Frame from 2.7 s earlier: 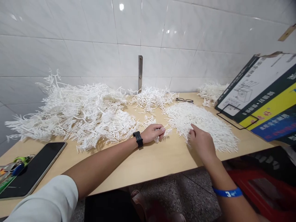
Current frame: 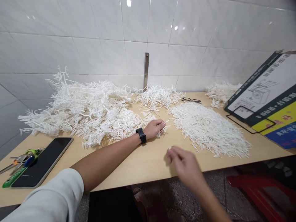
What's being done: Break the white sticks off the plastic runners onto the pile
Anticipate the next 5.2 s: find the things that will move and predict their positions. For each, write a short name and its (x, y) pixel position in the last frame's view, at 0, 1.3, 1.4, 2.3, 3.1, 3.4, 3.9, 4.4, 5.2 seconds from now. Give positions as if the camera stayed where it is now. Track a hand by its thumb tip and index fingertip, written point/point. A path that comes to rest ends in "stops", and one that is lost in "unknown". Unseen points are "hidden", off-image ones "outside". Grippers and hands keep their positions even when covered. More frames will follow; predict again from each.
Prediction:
white plastic runner with sticks: (163, 130) (159, 128) (159, 128) (165, 136) (168, 136) (165, 130) (166, 130) (172, 134) (170, 144)
left hand: (167, 122)/(161, 129) (166, 122)/(160, 130) (166, 121)/(160, 128) (173, 129)/(174, 128) (173, 133)/(173, 131) (169, 127)/(169, 126) (171, 133)/(172, 130) (171, 132)/(174, 131) (174, 141)/(167, 145)
right hand: (168, 150)/(168, 162) (160, 145)/(163, 157) (163, 149)/(163, 159) (167, 138)/(166, 141) (171, 139)/(177, 148) (180, 144)/(184, 154) (168, 135)/(170, 143) (173, 135)/(172, 142) (170, 147)/(176, 157)

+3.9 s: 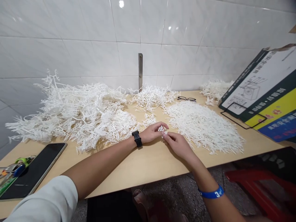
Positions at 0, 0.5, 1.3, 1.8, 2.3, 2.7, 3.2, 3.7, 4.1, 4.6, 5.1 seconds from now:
white plastic runner with sticks: (162, 130) (167, 134) (166, 145) (167, 146) (171, 149) (169, 145) (168, 143) (166, 137) (166, 142) (166, 140) (167, 135)
left hand: (167, 133)/(168, 130) (167, 132)/(170, 131) (170, 141)/(164, 145) (171, 153)/(165, 150) (171, 152)/(164, 153) (171, 150)/(163, 150) (172, 149)/(159, 147) (171, 141)/(160, 143) (168, 147)/(161, 147) (170, 147)/(169, 142) (167, 133)/(172, 132)
right hand: (164, 135)/(166, 143) (169, 135)/(168, 142) (166, 148)/(172, 157) (171, 146)/(173, 155) (173, 151)/(182, 160) (198, 136)/(195, 138) (185, 136)/(182, 137) (191, 134)/(189, 126) (166, 146)/(171, 156) (188, 139)/(179, 136) (169, 139)/(168, 150)

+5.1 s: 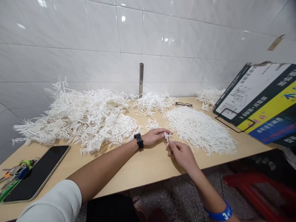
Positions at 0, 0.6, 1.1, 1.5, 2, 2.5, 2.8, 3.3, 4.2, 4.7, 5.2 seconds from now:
white plastic runner with sticks: (167, 137) (168, 134) (169, 137) (166, 136) (168, 141) (168, 143) (167, 147) (166, 143) (167, 149) (165, 142) (159, 145)
left hand: (168, 136)/(172, 134) (164, 130)/(165, 131) (167, 138)/(170, 138) (168, 140)/(164, 142) (166, 141)/(166, 146) (167, 146)/(163, 149) (170, 149)/(168, 153) (167, 145)/(160, 149) (168, 150)/(163, 153) (167, 146)/(168, 145) (162, 126)/(164, 127)
right hand: (169, 140)/(169, 151) (172, 136)/(171, 143) (170, 138)/(168, 140) (167, 137)/(169, 146) (171, 135)/(172, 147) (163, 146)/(169, 151) (167, 146)/(170, 156) (181, 149)/(185, 160) (169, 149)/(177, 158) (201, 136)/(192, 124) (162, 147)/(159, 145)

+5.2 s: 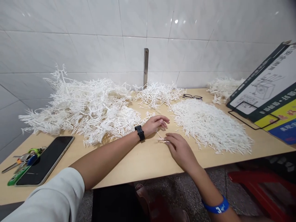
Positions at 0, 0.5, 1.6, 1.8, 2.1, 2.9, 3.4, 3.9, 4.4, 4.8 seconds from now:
white plastic runner with sticks: (162, 140) (180, 133) hidden hidden hidden hidden hidden hidden hidden hidden
branched white plastic runner cluster: (149, 117) (165, 124) (159, 120) (161, 119) (165, 117) (164, 126) (166, 126) (172, 132) (168, 120) (167, 130)
left hand: (166, 120)/(168, 121) (166, 121)/(169, 121) (155, 105)/(153, 110) (160, 102)/(157, 107) (157, 98)/(155, 103) (156, 112)/(153, 114) (158, 114)/(159, 116) (175, 132)/(174, 125) (165, 115)/(162, 112) (168, 125)/(168, 123)
right hand: (166, 142)/(162, 140) (184, 134)/(179, 136) (184, 136)/(182, 143) (187, 133)/(183, 130) (186, 130)/(193, 122) (171, 137)/(169, 134) (168, 138)/(167, 137) (171, 137)/(168, 136) (172, 136)/(170, 131) (177, 134)/(175, 135)

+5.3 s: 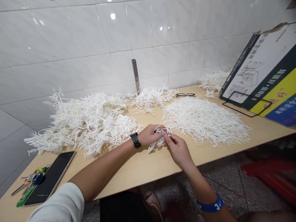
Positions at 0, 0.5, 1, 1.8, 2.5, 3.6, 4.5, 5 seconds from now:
branched white plastic runner cluster: (160, 138) (164, 137) (160, 138) (157, 137) (153, 130) (162, 141) (159, 140) (160, 141)
left hand: (167, 134)/(167, 136) (166, 142)/(167, 142) (161, 132)/(156, 136) (159, 131)/(155, 135) (152, 126)/(149, 130) (163, 135)/(160, 138) (164, 132)/(160, 138) (163, 135)/(160, 138)
right hand: (165, 136)/(164, 142) (166, 139)/(165, 146) (164, 142)/(165, 150) (193, 129)/(187, 117) (172, 123)/(168, 118) (170, 152)/(176, 160) (155, 147)/(163, 144) (164, 144)/(169, 150)

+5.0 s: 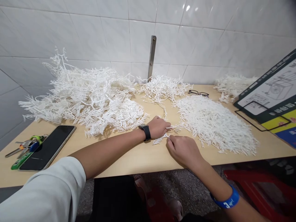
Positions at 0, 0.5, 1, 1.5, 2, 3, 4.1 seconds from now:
left hand: (169, 128)/(165, 131) (169, 126)/(164, 129) (170, 121)/(165, 128) (170, 122)/(165, 129) (170, 124)/(165, 129) (169, 121)/(163, 127) (168, 121)/(162, 126)
right hand: (170, 139)/(173, 145) (184, 150)/(187, 158) (171, 137)/(178, 141) (156, 144)/(162, 138) (159, 144)/(162, 147) (182, 130)/(183, 130) (177, 150)/(184, 158)

